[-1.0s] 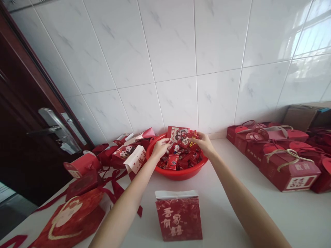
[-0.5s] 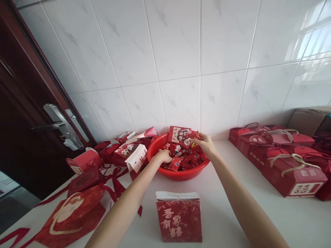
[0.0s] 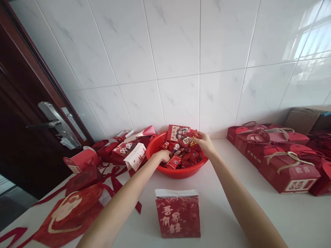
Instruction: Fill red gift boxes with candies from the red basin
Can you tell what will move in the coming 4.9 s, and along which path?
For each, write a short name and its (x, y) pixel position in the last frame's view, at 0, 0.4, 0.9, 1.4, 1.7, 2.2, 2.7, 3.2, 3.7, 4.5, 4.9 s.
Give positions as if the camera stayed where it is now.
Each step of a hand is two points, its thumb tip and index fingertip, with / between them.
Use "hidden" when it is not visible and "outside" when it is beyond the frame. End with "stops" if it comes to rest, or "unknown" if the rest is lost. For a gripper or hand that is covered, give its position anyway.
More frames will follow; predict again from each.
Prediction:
red patterned gift bag with Chinese characters: (178, 215) (178, 215) (178, 215) (178, 215) (178, 215) (178, 215) (178, 215) (178, 215) (178, 215) (179, 192) (176, 187)
handful of red wrapped candies: (192, 139) (192, 138) (191, 138) (192, 138) (191, 139) (192, 138) (192, 138) (191, 137) (193, 139) (199, 150) (199, 184)
left hand: (169, 165)/(173, 161) (168, 154)/(173, 152) (169, 147)/(175, 142) (163, 150)/(168, 151) (167, 144)/(171, 145) (187, 144)/(185, 143) (169, 154)/(172, 154) (164, 156)/(168, 153) (175, 156)/(175, 151) (176, 172)/(181, 170) (175, 171)/(181, 169)
right hand: (189, 138)/(189, 135) (188, 137)/(189, 135) (188, 138)/(189, 135) (188, 137)/(189, 135) (188, 138)/(188, 135) (189, 133)/(189, 136) (187, 136)/(186, 134) (187, 136)/(186, 134) (189, 134)/(189, 133) (196, 147)/(192, 139) (197, 195)/(194, 184)

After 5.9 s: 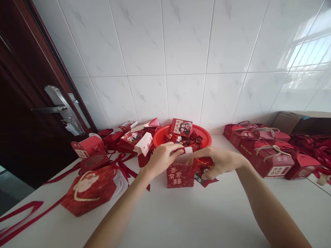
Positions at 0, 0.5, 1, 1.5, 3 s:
red patterned gift bag with Chinese characters: (180, 172) (180, 173) (182, 174) (182, 175) (186, 178)
handful of red wrapped candies: (204, 170) (204, 169) (196, 144) (193, 145) (185, 157)
left hand: (183, 150)/(185, 151) (180, 160)/(182, 157) (183, 167)/(184, 151) (183, 167)/(185, 152) (187, 168)/(188, 156)
right hand: (204, 177)/(188, 168) (203, 179)/(190, 169) (191, 146)/(190, 137) (185, 148)/(186, 144) (188, 156)/(187, 153)

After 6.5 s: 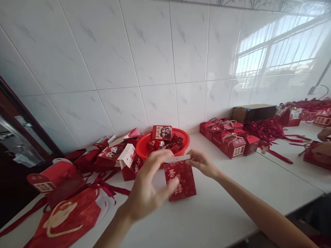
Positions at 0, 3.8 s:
orange-red hexagonal gift box with rope handle: (68, 220) (26, 209)
left hand: (172, 182)/(169, 161) outside
right hand: (185, 161)/(185, 161) (183, 202)/(177, 206)

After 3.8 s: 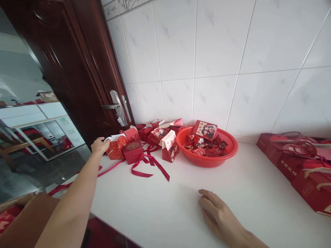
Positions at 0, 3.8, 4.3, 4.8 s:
small dark red gift box with cord handle: (133, 152) (204, 179) (204, 180) (206, 183)
right hand: (207, 209)/(200, 208) (221, 192)/(215, 176) (224, 182)/(220, 170) (208, 178)/(205, 171)

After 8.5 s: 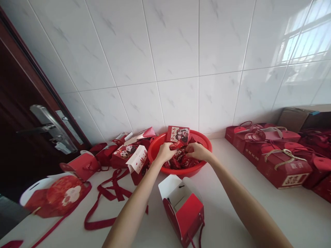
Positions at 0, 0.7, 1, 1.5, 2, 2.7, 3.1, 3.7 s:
left hand: (176, 152)/(178, 148) (178, 149)/(178, 149) (181, 164)/(177, 160) (178, 167)/(177, 160) (175, 144)/(175, 139) (176, 144)/(176, 136) (172, 141)/(171, 136) (169, 142)/(171, 137)
right hand: (187, 157)/(186, 154) (186, 163)/(186, 158) (186, 168)/(189, 162) (191, 158)/(190, 154) (190, 142)/(194, 140) (181, 151)/(180, 143) (182, 146)/(182, 145) (185, 136)/(185, 137)

